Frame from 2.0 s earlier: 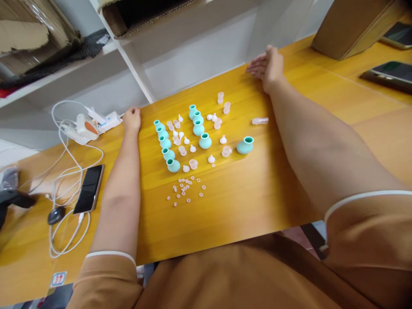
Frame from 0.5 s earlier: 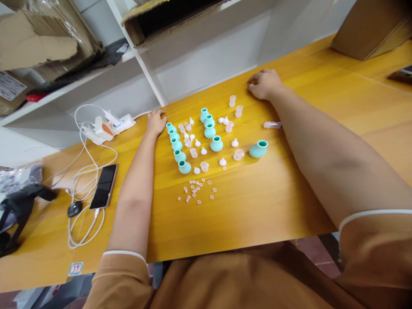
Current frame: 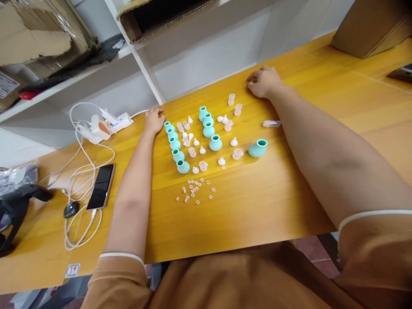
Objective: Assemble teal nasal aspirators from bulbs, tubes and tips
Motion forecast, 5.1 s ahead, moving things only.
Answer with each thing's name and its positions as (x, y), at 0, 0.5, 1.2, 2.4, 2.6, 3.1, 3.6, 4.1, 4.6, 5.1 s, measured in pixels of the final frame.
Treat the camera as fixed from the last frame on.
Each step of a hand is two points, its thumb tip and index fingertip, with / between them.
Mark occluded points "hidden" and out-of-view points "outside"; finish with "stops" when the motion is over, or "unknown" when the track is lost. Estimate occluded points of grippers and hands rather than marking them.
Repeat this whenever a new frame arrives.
white pointed tip: (196, 170) (196, 170) (196, 170) (197, 169) (199, 174) (201, 172) (199, 173) (199, 179) stops
small translucent ring: (208, 182) (208, 182) (208, 182) (208, 182) (208, 180) (206, 176) (204, 172) (202, 178) (202, 176) hidden
right hand: (248, 83)/(249, 80) (251, 62)/(249, 56) (214, 152)/(209, 155) (210, 175)/(210, 176) (208, 181)/(214, 180) (208, 180)/(213, 180) (205, 174)/(206, 174) (204, 181)/(204, 180) (205, 180)/(204, 179) (204, 178)/(203, 177)

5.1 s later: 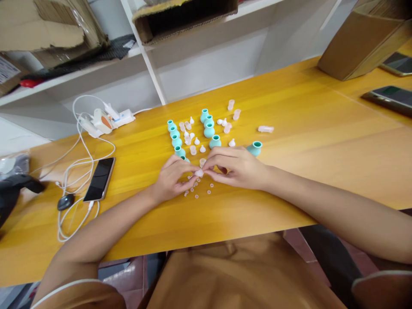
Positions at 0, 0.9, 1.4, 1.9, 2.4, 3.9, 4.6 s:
clear plastic tube: (202, 162) (202, 162) (202, 162) (202, 162) (205, 163) (193, 169) (193, 169)
left hand: (199, 175)/(201, 170) (196, 175)/(199, 171) (195, 175)/(195, 171) (192, 174)/(192, 169) (193, 175)/(195, 166) stops
right hand: (206, 172)/(205, 171) (214, 155)/(209, 155) (209, 161)/(208, 160) (208, 164)/(204, 163) (208, 165)/(203, 161) (202, 176)/(205, 174) (206, 172)/(210, 171)

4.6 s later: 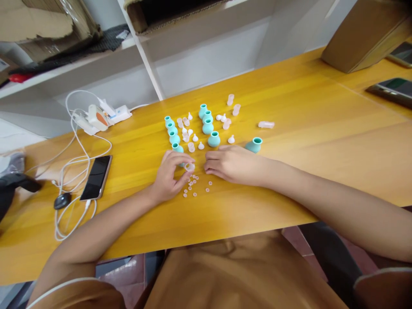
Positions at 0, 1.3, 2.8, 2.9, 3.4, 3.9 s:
clear plastic tube: (190, 167) (191, 173) (189, 172) (190, 173) (191, 179) (206, 144)
left hand: (191, 169)/(191, 162) (200, 179)/(194, 170) (198, 184)/(183, 173) (197, 184)/(183, 172) (201, 187)/(185, 176) (189, 174)/(196, 162)
right hand: (204, 170)/(208, 169) (202, 174)/(199, 173) (201, 179)/(187, 169) (201, 177)/(188, 164) (197, 186)/(193, 182) (213, 148)/(208, 145)

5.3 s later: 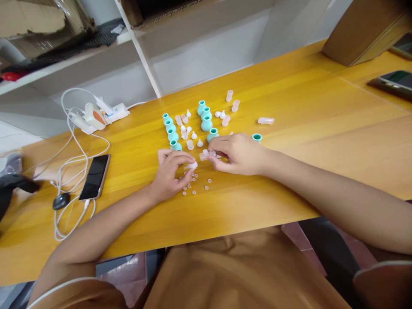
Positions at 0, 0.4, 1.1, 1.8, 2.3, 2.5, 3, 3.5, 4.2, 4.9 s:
white pointed tip: (193, 166) (194, 164) (194, 163) (193, 167) (194, 172) (194, 172) (183, 163) (161, 154) (195, 177) (195, 168)
clear plastic tube: (206, 156) (203, 161) (201, 163) (201, 166) (201, 170) (201, 170) (193, 162) (169, 161) (197, 171) (192, 160)
left hand: (193, 167)/(193, 162) (193, 169)/(191, 164) (194, 168)/(192, 162) (192, 172)/(191, 171) (191, 175)/(193, 176) (190, 175)/(191, 176) (185, 167)/(182, 162) (163, 155)/(164, 150) (200, 183)/(194, 174) (185, 177)/(182, 167)
right hand: (210, 157)/(219, 158) (207, 161)/(215, 165) (205, 166)/(211, 167) (205, 170)/(211, 169) (204, 176)/(210, 172) (203, 176)/(209, 173) (201, 164)/(201, 158) (206, 158)/(203, 157) (198, 179)/(199, 168) (202, 169)/(198, 162)

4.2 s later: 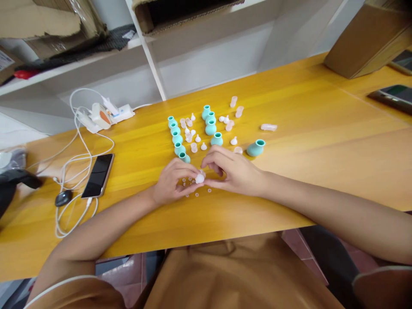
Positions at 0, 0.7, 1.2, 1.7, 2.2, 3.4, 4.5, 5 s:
teal rubber bulb: (184, 158) (184, 158) (184, 158) (184, 160) (190, 160) (184, 167) (187, 167) (188, 169)
white pointed tip: (200, 179) (199, 170) (213, 179) hidden hidden (213, 158) (215, 161) (213, 164)
clear plastic tube: (202, 173) (197, 162) (220, 178) hidden hidden (202, 160) (203, 163) (203, 165)
left hand: (203, 185)/(198, 176) (190, 178)/(187, 168) (180, 162)/(179, 155) (184, 167)/(188, 154) (190, 164)/(192, 156) (198, 170)/(190, 160) (197, 170)/(196, 161) (198, 173)/(196, 164)
right hand: (202, 181)/(204, 170) (206, 171)/(203, 164) (215, 163)/(206, 164) unknown

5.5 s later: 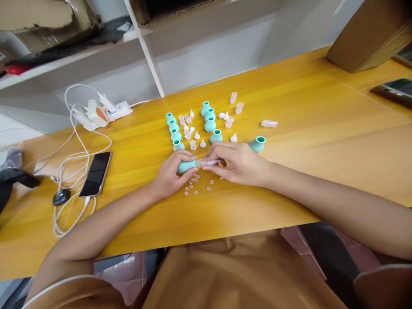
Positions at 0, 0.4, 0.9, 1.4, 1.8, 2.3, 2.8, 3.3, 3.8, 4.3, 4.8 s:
teal rubber bulb: (186, 167) (185, 167) (186, 168) (187, 170) (186, 168) (183, 164) (217, 145) (273, 85) (282, 88) (272, 85) (272, 94)
white pointed tip: (213, 162) (212, 164) (211, 165) (209, 167) (210, 164) (207, 161) (241, 119) (284, 54) (293, 63) (287, 66) (273, 109)
clear plastic tube: (202, 163) (201, 164) (201, 165) (200, 166) (201, 165) (198, 161) (231, 128) (280, 66) (289, 71) (282, 73) (273, 104)
left hand: (197, 170)/(195, 161) (198, 170)/(194, 162) (198, 172)/(193, 165) (199, 173)/(194, 167) (200, 172)/(193, 165) (198, 169)/(191, 157) (186, 166)/(191, 151) (192, 173)/(199, 164) (195, 175)/(201, 170) stops
right hand: (206, 168)/(209, 166) (207, 169)/(208, 168) (208, 169)/(207, 169) (207, 170)/(205, 169) (206, 168)/(205, 168) (207, 163)/(215, 162) (248, 92)/(278, 116) (287, 37)/(301, 48) (292, 54)/(303, 56) (288, 54)/(301, 62) (279, 66)/(290, 77)

